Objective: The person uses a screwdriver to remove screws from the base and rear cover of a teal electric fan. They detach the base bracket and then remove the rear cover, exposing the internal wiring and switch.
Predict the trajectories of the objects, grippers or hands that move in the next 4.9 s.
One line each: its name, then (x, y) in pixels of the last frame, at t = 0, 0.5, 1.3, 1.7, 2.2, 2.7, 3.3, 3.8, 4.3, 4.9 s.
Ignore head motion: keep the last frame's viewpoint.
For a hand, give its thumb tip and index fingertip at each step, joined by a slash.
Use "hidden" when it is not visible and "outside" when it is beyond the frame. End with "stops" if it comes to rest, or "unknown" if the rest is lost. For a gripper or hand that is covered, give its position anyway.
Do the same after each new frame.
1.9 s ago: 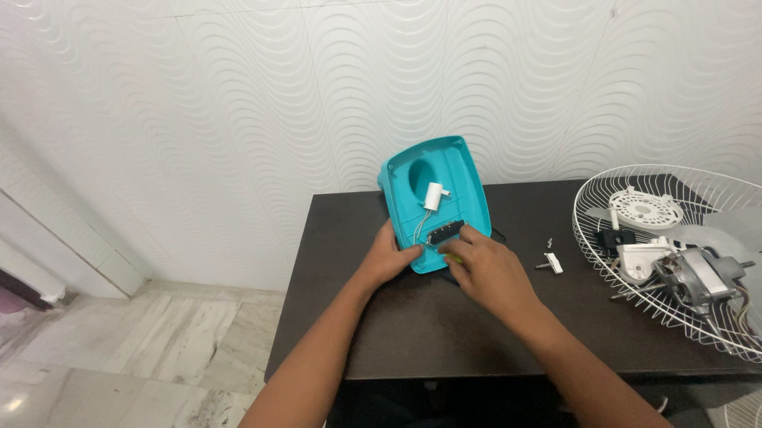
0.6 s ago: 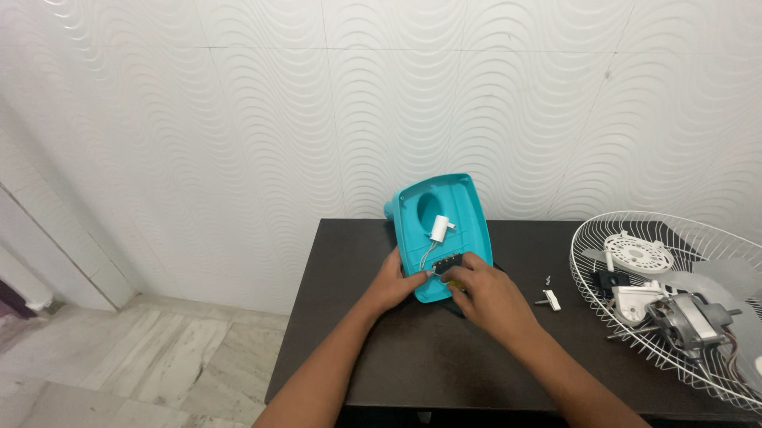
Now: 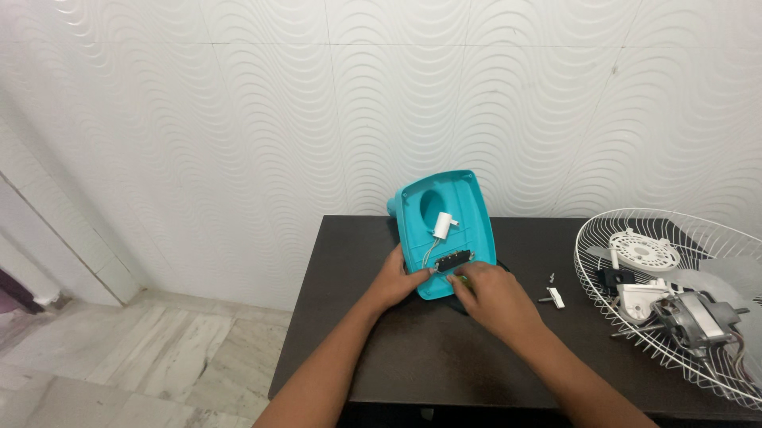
yellow-handled screwdriver: (457, 278) (455, 279) (459, 281) (457, 282) (460, 286) (461, 293) (461, 295) (463, 294) (463, 296) (470, 297)
right hand: (449, 282)/(455, 278) (451, 282)/(458, 282) (460, 289)/(456, 276) (458, 293)/(456, 280) (465, 293)/(464, 283) (447, 305)/(453, 284) (453, 300)/(452, 284) (451, 300)/(452, 284) (449, 304)/(456, 282) (454, 302)/(459, 294)

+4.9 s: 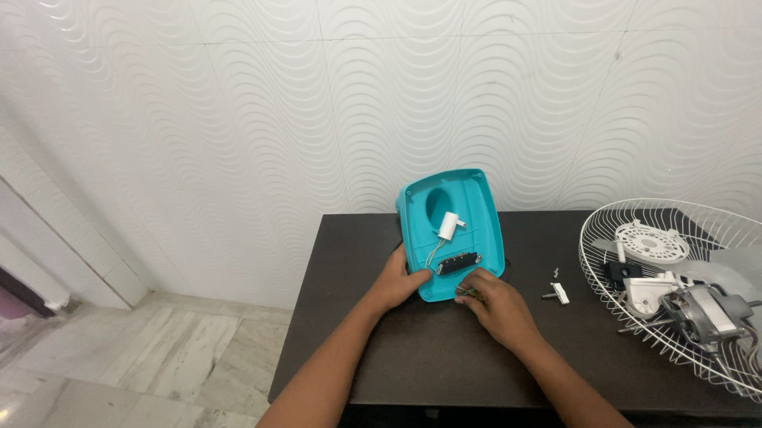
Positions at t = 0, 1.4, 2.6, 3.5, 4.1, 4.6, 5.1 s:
teal plastic fan base: (451, 234) (428, 217) (411, 206) (436, 236) (412, 232) (425, 235) (428, 237)
yellow-handled screwdriver: (473, 294) (513, 280) (477, 277) (533, 267) (498, 335) (495, 292) (482, 279)
left hand: (429, 272)/(429, 241) (399, 235)/(366, 212) (424, 262)/(423, 264) (449, 271)/(455, 254) (436, 260)/(442, 241) (445, 268)/(448, 256) (450, 274)/(447, 261)
right hand: (457, 299)/(461, 291) (504, 290)/(509, 275) (464, 280)/(471, 257) (508, 255)/(501, 257) (489, 337)/(489, 319) (486, 298)/(495, 294) (477, 287)/(478, 268)

